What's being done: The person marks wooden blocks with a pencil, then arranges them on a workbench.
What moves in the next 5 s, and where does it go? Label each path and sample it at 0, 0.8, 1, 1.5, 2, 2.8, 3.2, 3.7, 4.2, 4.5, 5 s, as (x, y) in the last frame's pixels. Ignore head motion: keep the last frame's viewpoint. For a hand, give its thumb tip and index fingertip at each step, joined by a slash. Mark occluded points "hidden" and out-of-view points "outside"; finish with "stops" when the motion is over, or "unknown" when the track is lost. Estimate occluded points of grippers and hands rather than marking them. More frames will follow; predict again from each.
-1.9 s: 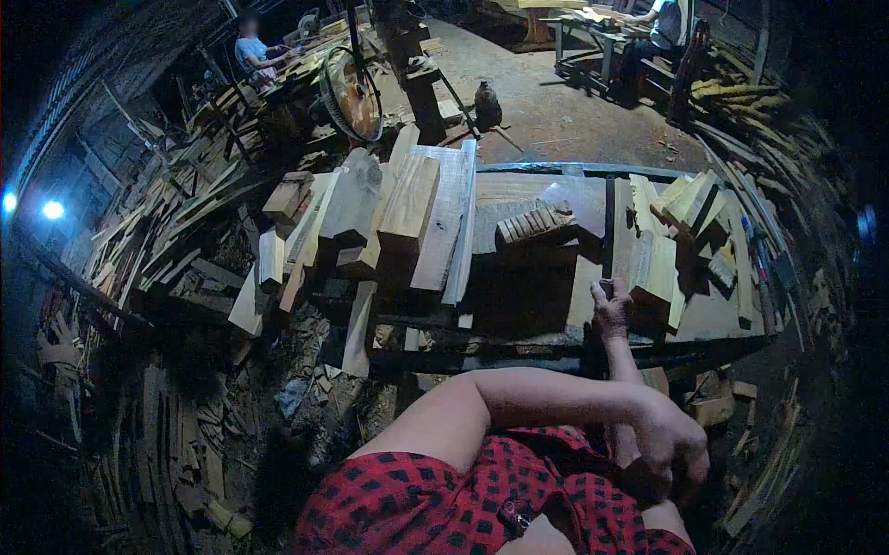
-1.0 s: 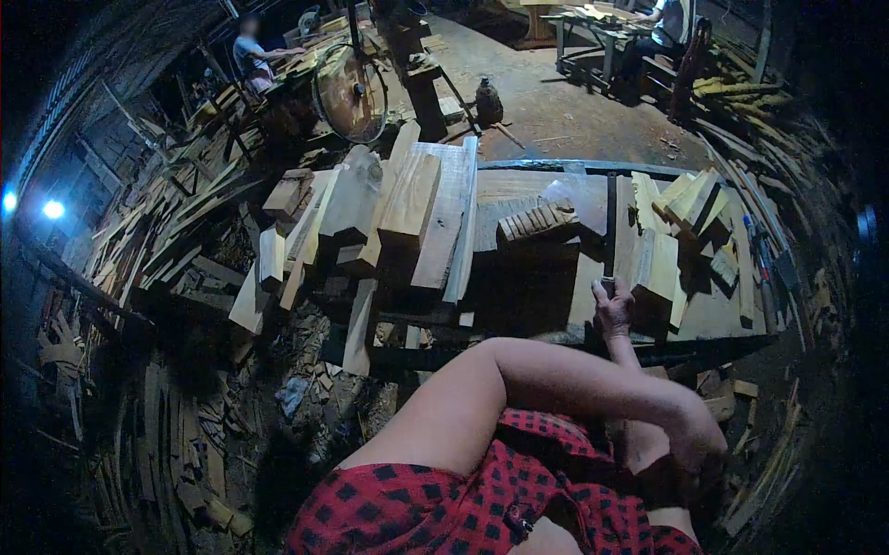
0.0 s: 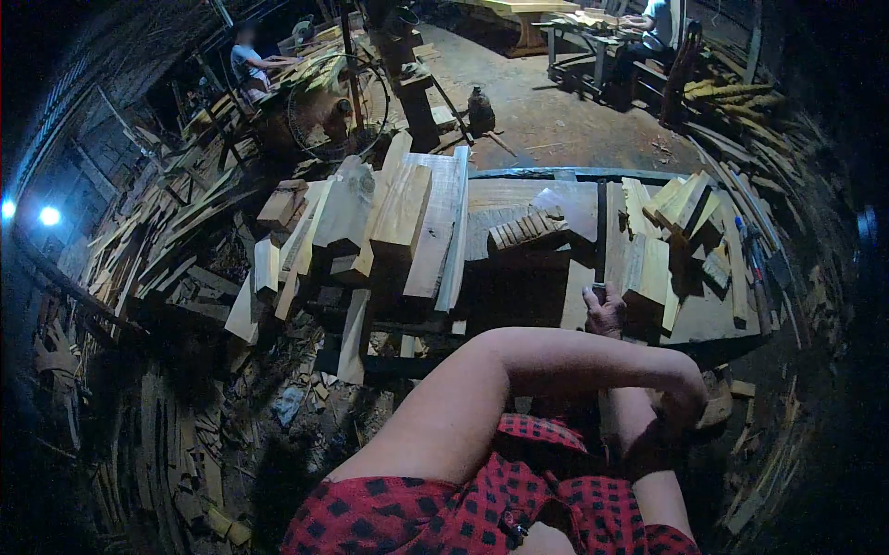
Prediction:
long dark metal file: (601, 234) (602, 231) (602, 235) (601, 235) (558, 205) (552, 219) (552, 217) (567, 244) (570, 251) (542, 203) (561, 235)
left hand: (685, 449)/(692, 441) (680, 313)/(686, 292) (567, 199)/(563, 187) (534, 215)/(523, 209) stops
right hand: (586, 289)/(593, 292) (589, 289)/(612, 279) (590, 291)/(595, 287) (595, 287)/(595, 292) (577, 255)/(585, 261) (575, 266)/(584, 266) (576, 262)/(583, 265) (592, 300)/(597, 303) (593, 310)/(602, 312) (570, 254)/(573, 254) (585, 291)/(594, 290)

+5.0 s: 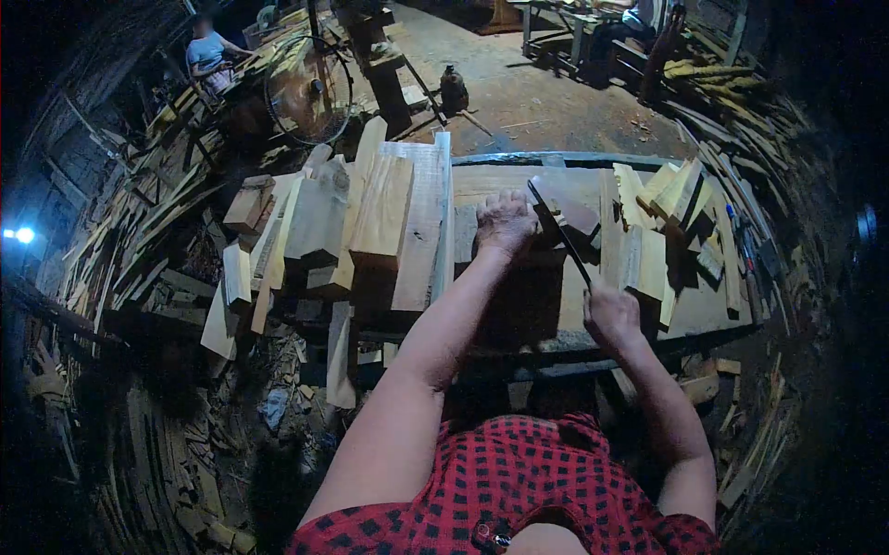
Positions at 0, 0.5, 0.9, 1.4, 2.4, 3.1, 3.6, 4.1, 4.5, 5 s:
long dark metal file: (561, 234) (572, 255) (533, 187) (545, 208) (562, 238) (572, 252) (540, 202) (530, 190) (570, 249) (570, 254)
right hand: (588, 295)/(596, 293) (597, 314)/(605, 313) (561, 243)/(566, 243) (574, 262)/(580, 257) (588, 301)/(594, 296) (595, 315)/(603, 312) (566, 253)/(571, 253) (557, 234)/(564, 233) (599, 314)/(605, 310) (596, 317)/(602, 317)

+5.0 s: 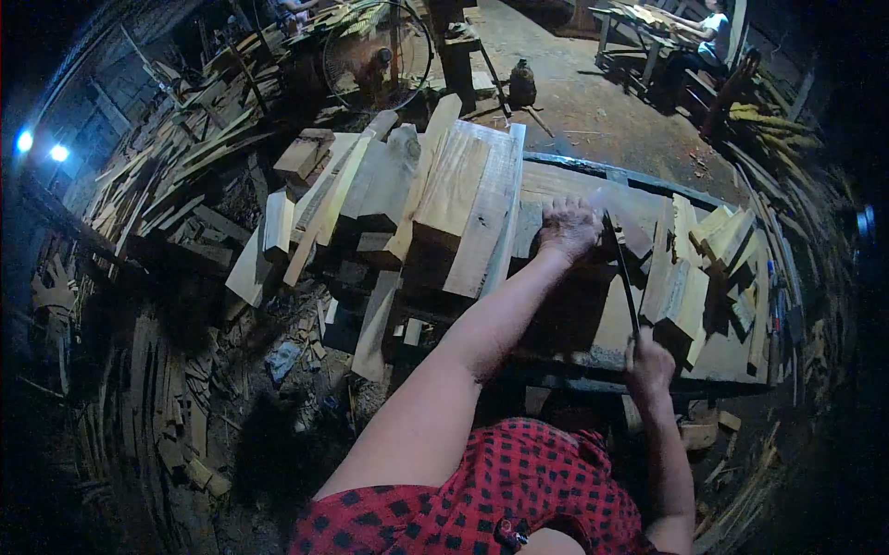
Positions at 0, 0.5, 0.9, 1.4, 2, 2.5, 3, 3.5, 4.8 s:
long dark metal file: (624, 273) (607, 220) (613, 233) (624, 275) (627, 281) (615, 247) (600, 205) stops
right hand: (634, 341)/(640, 342) (622, 271)/(628, 273) (629, 293)/(634, 285) (631, 342)/(639, 341) (634, 340)/(640, 338) (625, 308)/(632, 308) (614, 261)/(622, 260) (610, 245)/(618, 247) (612, 246)/(619, 249)

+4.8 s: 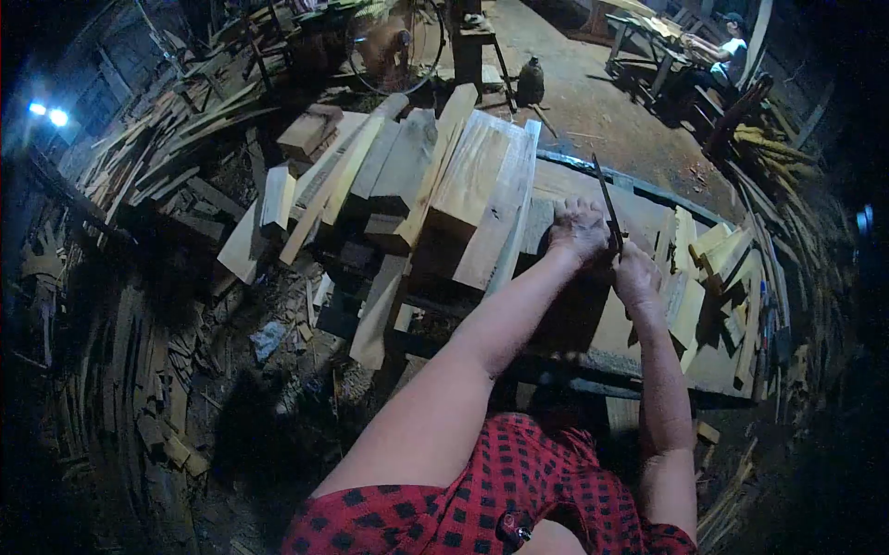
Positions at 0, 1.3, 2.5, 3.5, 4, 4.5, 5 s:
long dark metal file: (608, 204) (613, 210) (628, 282) (611, 206) (630, 273) (621, 208) (619, 211)
right hand: (620, 251)/(626, 255) (624, 263)/(631, 263) (631, 345)/(636, 346) (622, 260)/(628, 262) (636, 337)/(640, 339) (629, 266)/(631, 267) (626, 265)/(629, 263)

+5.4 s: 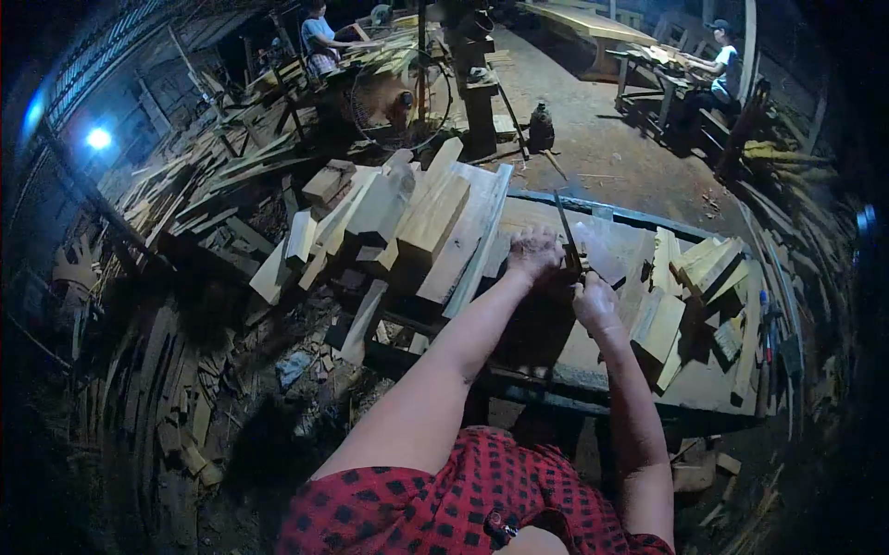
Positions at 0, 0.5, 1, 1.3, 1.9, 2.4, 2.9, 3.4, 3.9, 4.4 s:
long dark metal file: (569, 236) (573, 254) (562, 227) (583, 293) (583, 292) (569, 245) (565, 232) (581, 278) (587, 314) (572, 252)
right hand: (580, 283)/(587, 285) (583, 310)/(589, 313) (576, 280)/(581, 282) (588, 353)/(595, 353) (589, 355)/(596, 353) (578, 296)/(586, 297) (576, 288)/(583, 288) (588, 340)/(593, 340) (589, 374)/(596, 372) (581, 305)/(587, 307)

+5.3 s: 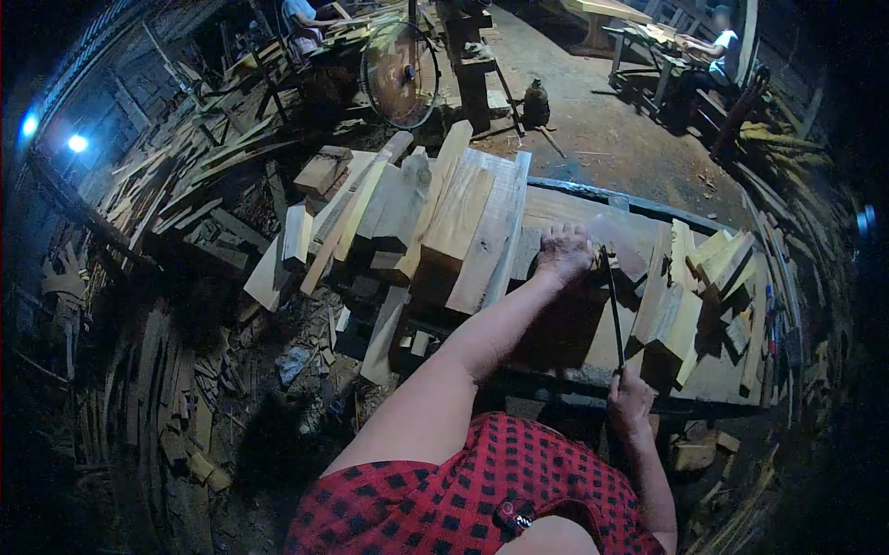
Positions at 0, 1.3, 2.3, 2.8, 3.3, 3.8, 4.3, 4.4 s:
long dark metal file: (614, 308) (617, 319) (603, 250) (605, 252) (612, 280) (617, 314) (601, 237) (601, 237)
right hand: (618, 375)/(623, 376) (619, 378)/(625, 376) (611, 306)/(617, 305) (611, 309)/(617, 308) (621, 340)/(626, 341) (621, 375)/(625, 374) (608, 294)/(617, 297) (606, 295)/(615, 297)

